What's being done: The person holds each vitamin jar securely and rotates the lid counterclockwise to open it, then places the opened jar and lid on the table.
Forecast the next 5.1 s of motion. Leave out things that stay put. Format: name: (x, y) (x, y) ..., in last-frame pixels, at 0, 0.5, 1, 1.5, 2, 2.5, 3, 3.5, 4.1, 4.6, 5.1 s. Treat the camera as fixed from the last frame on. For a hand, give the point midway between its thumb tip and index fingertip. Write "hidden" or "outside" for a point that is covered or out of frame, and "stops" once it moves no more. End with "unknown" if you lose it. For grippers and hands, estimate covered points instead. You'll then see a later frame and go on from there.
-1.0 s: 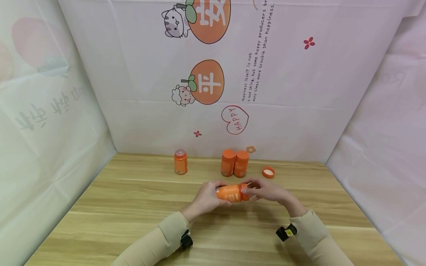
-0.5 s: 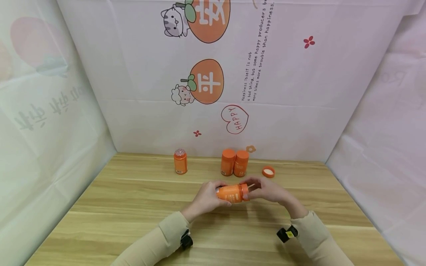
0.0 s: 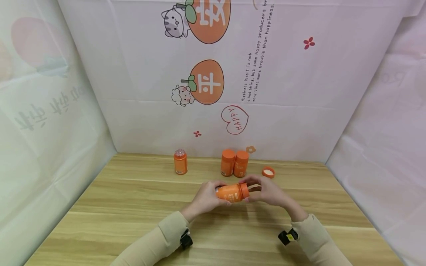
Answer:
orange vitamin jar: (230, 193) (230, 192) (230, 191) (226, 187) (222, 184) (216, 181) (210, 179) (205, 177) (198, 177) (193, 176) (189, 175)
orange jar lid: (245, 191) (246, 188) (248, 186) (248, 184) (250, 183) (252, 183) (256, 183) (258, 184) (260, 184) (263, 184) (265, 184)
left hand: (234, 195) (234, 194) (233, 194) (230, 192) (225, 188) (221, 185) (216, 183) (210, 180) (204, 178) (199, 177) (194, 176)
right hand: (246, 191) (248, 189) (249, 185) (250, 183) (253, 183) (255, 181) (257, 181) (260, 183) (264, 183) (266, 183) (268, 183)

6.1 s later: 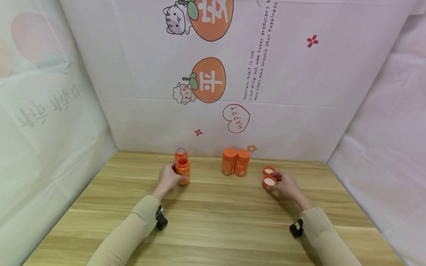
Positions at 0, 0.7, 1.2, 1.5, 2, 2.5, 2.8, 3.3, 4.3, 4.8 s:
left hand: (187, 172) (184, 170) (182, 170) (181, 170) (181, 171) (182, 171) (182, 170) (181, 171) (175, 177) (179, 182)
right hand: (272, 181) (275, 181) (276, 182) (276, 181) (277, 181) (278, 181) (278, 181) (278, 181) (283, 183) (281, 188)

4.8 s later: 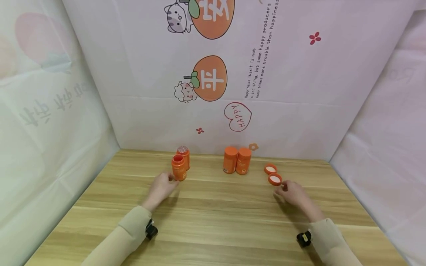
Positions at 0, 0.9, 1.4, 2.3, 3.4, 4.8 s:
left hand: (181, 181) (194, 182) (202, 182) (215, 176) (223, 171) (233, 164)
right hand: (283, 187) (265, 191) (261, 188) (256, 184) (251, 182) (250, 182)

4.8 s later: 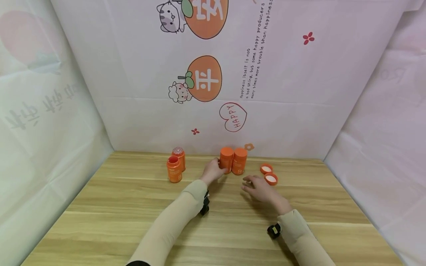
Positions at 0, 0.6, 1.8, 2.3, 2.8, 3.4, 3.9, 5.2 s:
orange vitamin jar: (226, 163) (226, 162) (224, 166) (223, 168) (222, 171) (221, 174) (220, 178) (223, 190)
orange jar lid: (227, 151) (227, 151) (226, 155) (226, 158) (227, 161) (228, 165) (228, 170) (235, 185)
left hand: (229, 165) (230, 163) (229, 167) (228, 170) (226, 172) (225, 177) (224, 180) (226, 194)
right hand: (246, 183) (247, 183) (246, 183) (246, 183) (246, 183) (243, 182) (243, 178) (237, 177)

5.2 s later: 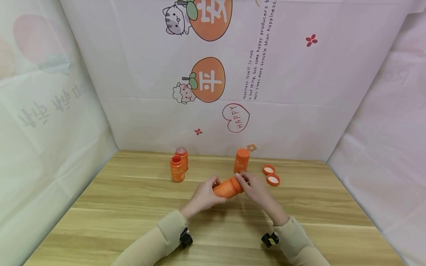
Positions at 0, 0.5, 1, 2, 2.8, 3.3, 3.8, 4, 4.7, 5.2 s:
left hand: (228, 194) (228, 196) (229, 196) (233, 197) (233, 199) (233, 201) (233, 201) (233, 199) (233, 196) (232, 194)
right hand: (239, 177) (237, 179) (236, 181) (238, 182) (238, 186) (238, 187) (237, 186) (237, 185) (240, 181) (241, 182)

